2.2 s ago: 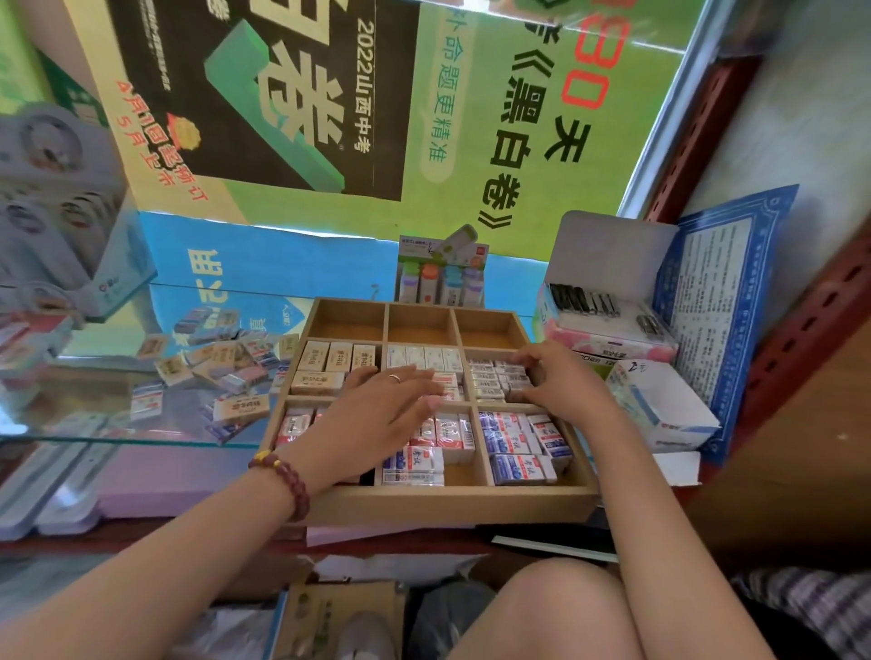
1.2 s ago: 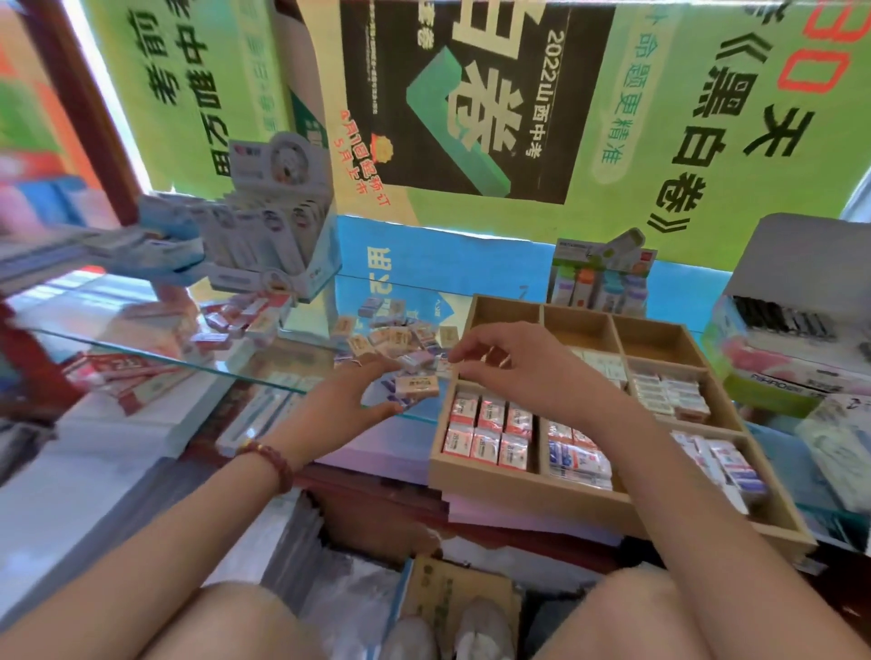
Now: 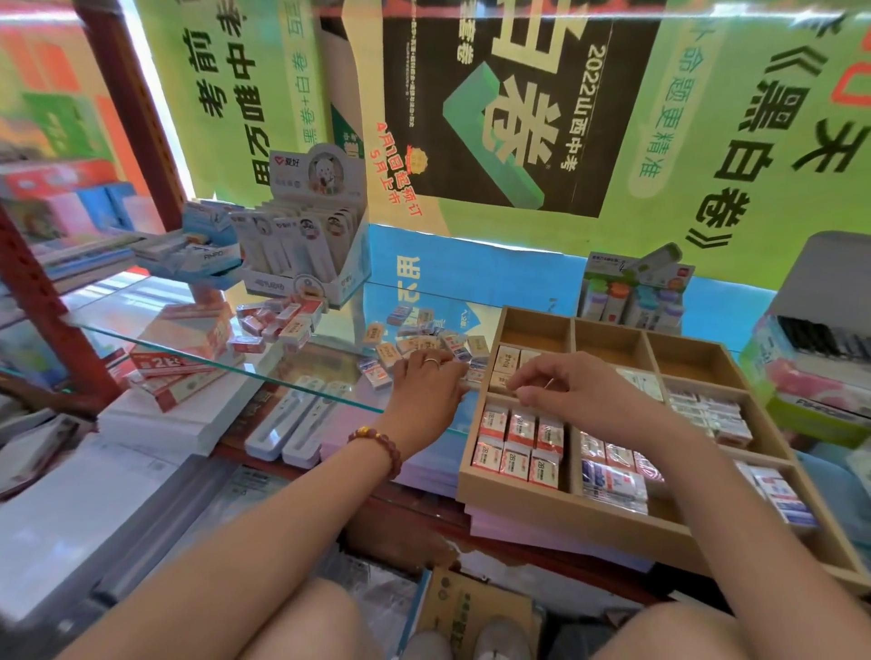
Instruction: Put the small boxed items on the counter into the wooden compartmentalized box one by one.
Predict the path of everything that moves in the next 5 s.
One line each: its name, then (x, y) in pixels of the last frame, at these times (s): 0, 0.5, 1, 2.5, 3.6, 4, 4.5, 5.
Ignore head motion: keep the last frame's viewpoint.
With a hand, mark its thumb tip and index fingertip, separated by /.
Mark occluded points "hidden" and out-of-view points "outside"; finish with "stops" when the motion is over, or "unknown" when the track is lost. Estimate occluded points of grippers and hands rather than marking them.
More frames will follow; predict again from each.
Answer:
left hand: (461, 379)/(466, 359) (449, 382)/(462, 372) (445, 386)/(462, 363) (639, 443)/(656, 415) (616, 443)/(633, 425) (607, 431)/(627, 415) (411, 397)/(411, 367) (413, 398)/(389, 350)
right hand: (513, 389)/(502, 389) (491, 392)/(482, 391) (491, 392)/(480, 392) (739, 436)/(737, 421) (732, 436)/(727, 433) (788, 379)/(767, 367) (522, 356)/(510, 357) (506, 380)/(494, 386)

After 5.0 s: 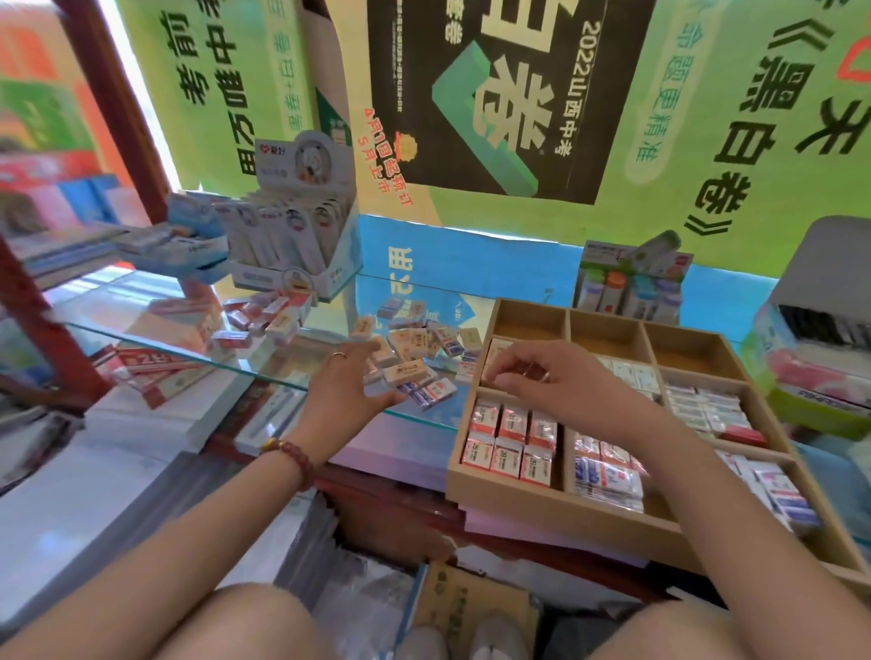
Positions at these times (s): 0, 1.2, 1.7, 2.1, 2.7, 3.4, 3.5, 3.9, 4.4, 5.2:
red and white boxed eraser: hidden hidden hidden hidden hidden (426, 297) (490, 297) (790, 378) (754, 389) (757, 429)
left hand: (402, 393)/(376, 345) (305, 328)/(273, 286) (317, 347)/(329, 319) (346, 359)/(361, 340) (344, 316)/(343, 297) (445, 318)/(427, 254) (513, 323)/(497, 255) (723, 463)/(734, 413) (764, 422)/(773, 375) (732, 444)/(741, 406)
right hand: (494, 374)/(482, 381) (338, 371)/(323, 385) (325, 380)/(312, 395) (325, 384)/(312, 400) (327, 380)/(314, 397) (429, 303)/(427, 298) (495, 306)/(484, 314) (783, 395)/(784, 387) (734, 387)/(723, 376) (772, 433)/(759, 417)

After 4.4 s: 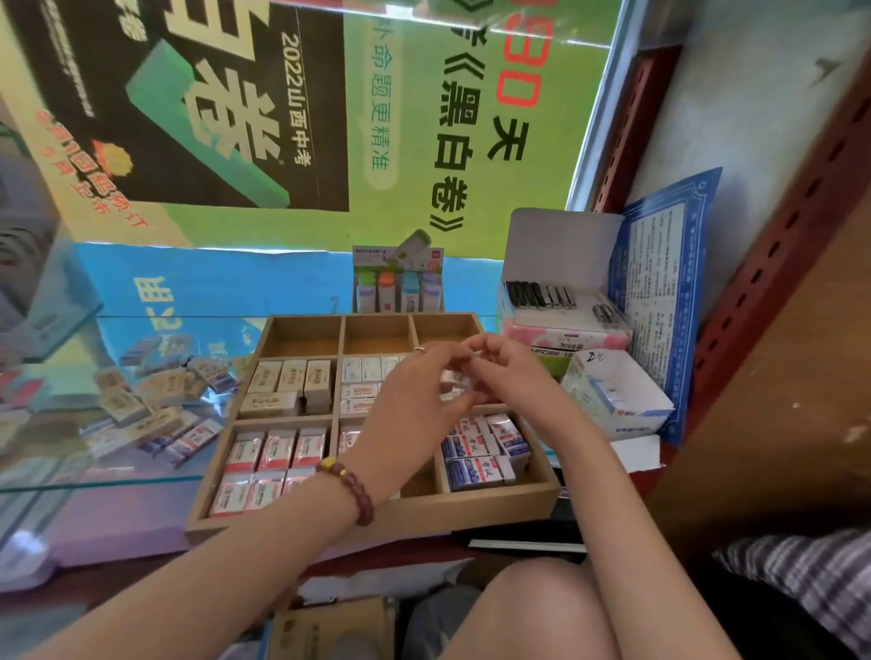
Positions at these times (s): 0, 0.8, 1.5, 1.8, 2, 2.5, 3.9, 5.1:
red and white boxed eraser: (470, 359) (485, 390) stops
beige boxed eraser: (147, 427) (147, 427) (147, 427) (147, 427) (147, 427) (147, 427) (153, 424) (176, 384)
left hand: (478, 385)/(478, 345) (469, 408)/(472, 374) (465, 403)/(481, 384) (465, 404)/(479, 386) (457, 387)/(470, 375) (325, 533)/(323, 479) (137, 437)/(145, 410) (191, 396)/(157, 350)
right hand: (460, 360)/(452, 352) (498, 390)/(488, 379) (519, 385)/(487, 386) (507, 387)/(479, 386) (510, 363)/(479, 367) (396, 388)/(365, 402) (219, 411)/(185, 413) (177, 346)/(219, 355)

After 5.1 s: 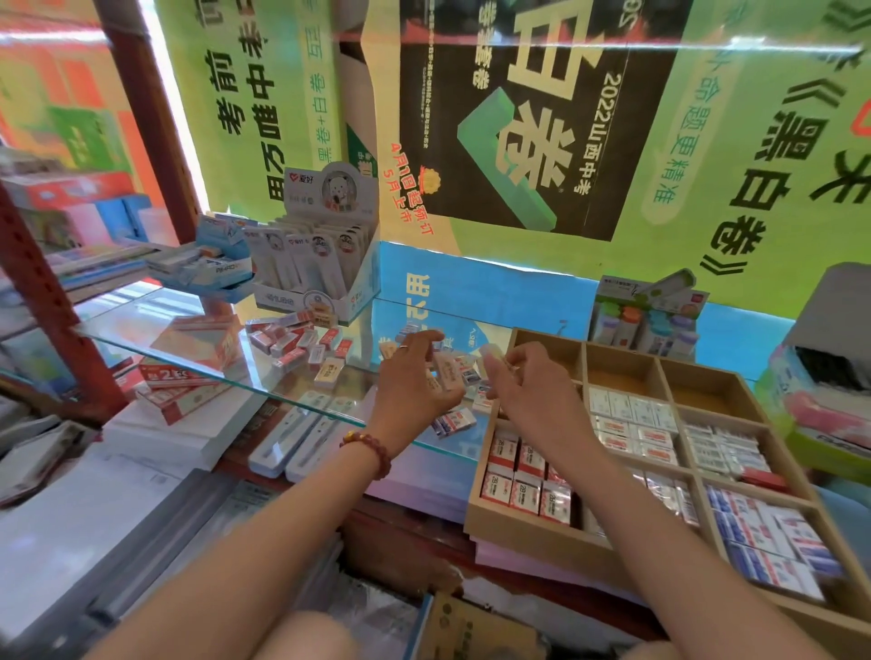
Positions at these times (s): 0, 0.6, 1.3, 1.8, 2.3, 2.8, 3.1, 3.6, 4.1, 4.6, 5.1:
beige boxed eraser: (446, 370) (505, 358) (531, 361) (501, 358) (537, 350) (560, 331) (548, 338) (533, 348) (525, 345) stops
beige boxed eraser: hidden hidden (399, 367) (455, 354) (510, 350) (554, 349) (544, 353) (530, 359) (521, 357) stops
left hand: (461, 384)/(445, 340) (478, 392)/(470, 329) (408, 382)/(399, 355) (455, 366)/(462, 330) (511, 358)/(516, 319) (484, 361)/(491, 362) (474, 390)/(480, 391) (472, 394)/(476, 393) (470, 395)/(476, 394) (396, 387)/(402, 367) (394, 398)/(397, 369)
right hand: (485, 345)/(502, 359) (489, 360)/(497, 386) (514, 365)/(519, 381) (488, 371)/(500, 373) (518, 374)/(520, 350) (553, 330)/(566, 349) (527, 338)/(544, 340) (553, 354)/(551, 364) (524, 362)/(541, 361) (498, 350)/(487, 347) (401, 385)/(435, 366)

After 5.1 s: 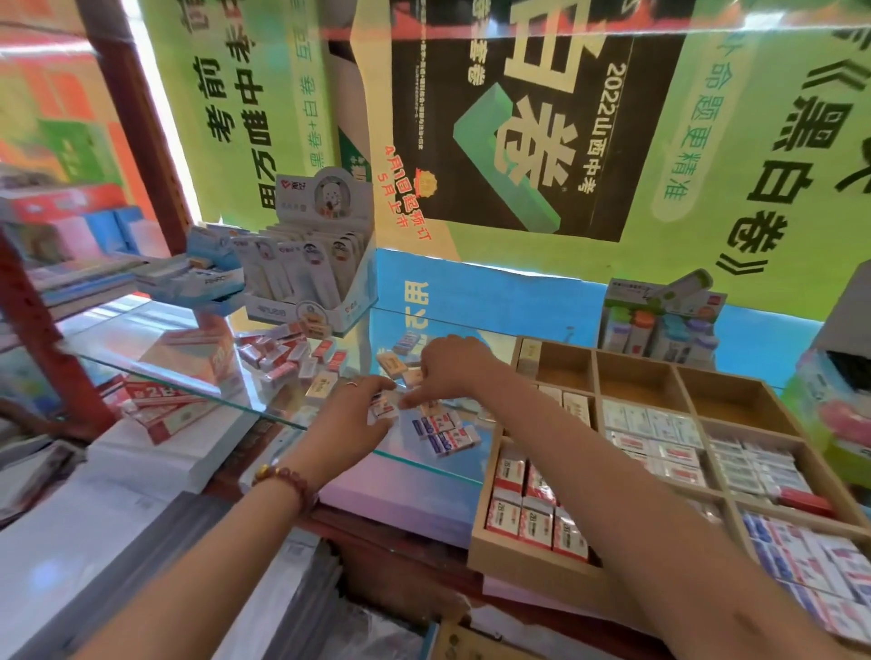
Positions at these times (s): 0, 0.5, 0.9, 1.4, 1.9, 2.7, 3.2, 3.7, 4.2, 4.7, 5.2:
beige boxed eraser: (427, 406) (392, 392) (367, 365) (360, 365) (340, 376) (354, 379) (408, 358) (454, 348) (564, 359) (559, 369) (551, 366)
beige boxed eraser: (392, 363) (392, 363) (392, 364) (392, 365) (391, 366) (362, 343) (419, 343) (467, 335) (565, 346) (559, 359) (551, 357)
left hand: (390, 414)/(394, 382) (394, 407)/(386, 369) (364, 365)/(377, 350) (372, 372)/(372, 358) (330, 386)/(342, 370) (360, 377)/(369, 364) (382, 320)/(429, 327) (429, 309)/(480, 329) (515, 369)/(501, 363) (520, 379)/(503, 370) (520, 379)/(505, 371)
right hand: (397, 400)/(434, 378) (401, 376)/(431, 372) (397, 351)/(405, 357) (370, 354)/(386, 360) (412, 376)/(385, 355) (348, 365)/(349, 322) (410, 369)/(398, 329) (465, 361)/(445, 320) (558, 368)/(572, 361) (545, 380)/(540, 329) (543, 369)/(558, 336)

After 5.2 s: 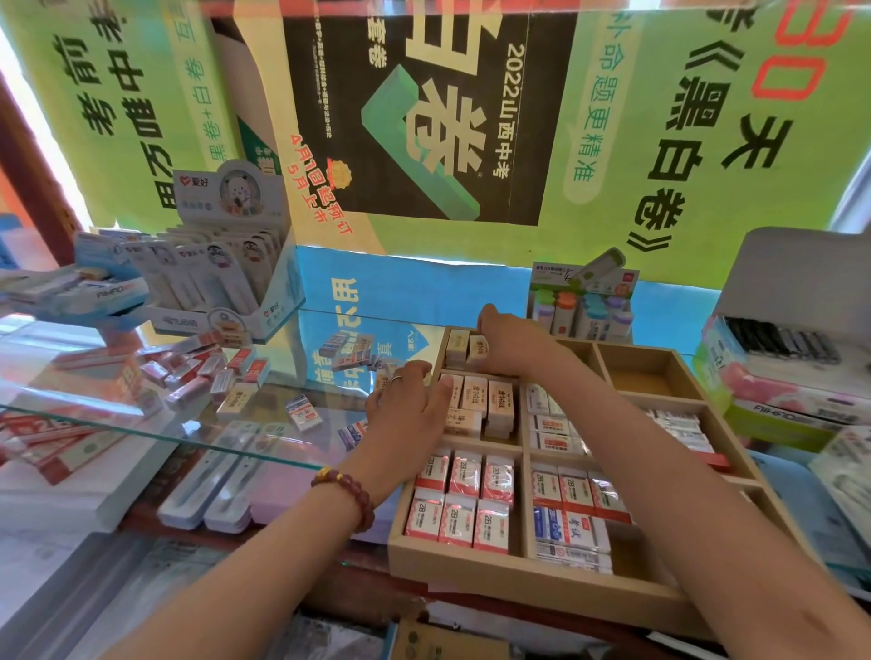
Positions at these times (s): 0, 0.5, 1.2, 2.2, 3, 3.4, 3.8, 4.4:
beige boxed eraser: (237, 399) (237, 399) (233, 399) (267, 356) (500, 345) (502, 357) (502, 357) hidden
left hand: (442, 372)/(430, 364) (412, 361)/(411, 357) (228, 425)/(230, 391) (286, 355)/(259, 325) (466, 402)/(461, 380) (451, 397)/(452, 393) (382, 410)/(384, 377) (380, 386)/(372, 384)
right hand: (472, 358)/(484, 324) (469, 328)/(472, 286) (364, 350)/(368, 348) (270, 350)/(295, 357) (490, 365)/(495, 331) (492, 368)/(489, 319) (469, 329)/(462, 324) (417, 352)/(394, 346)

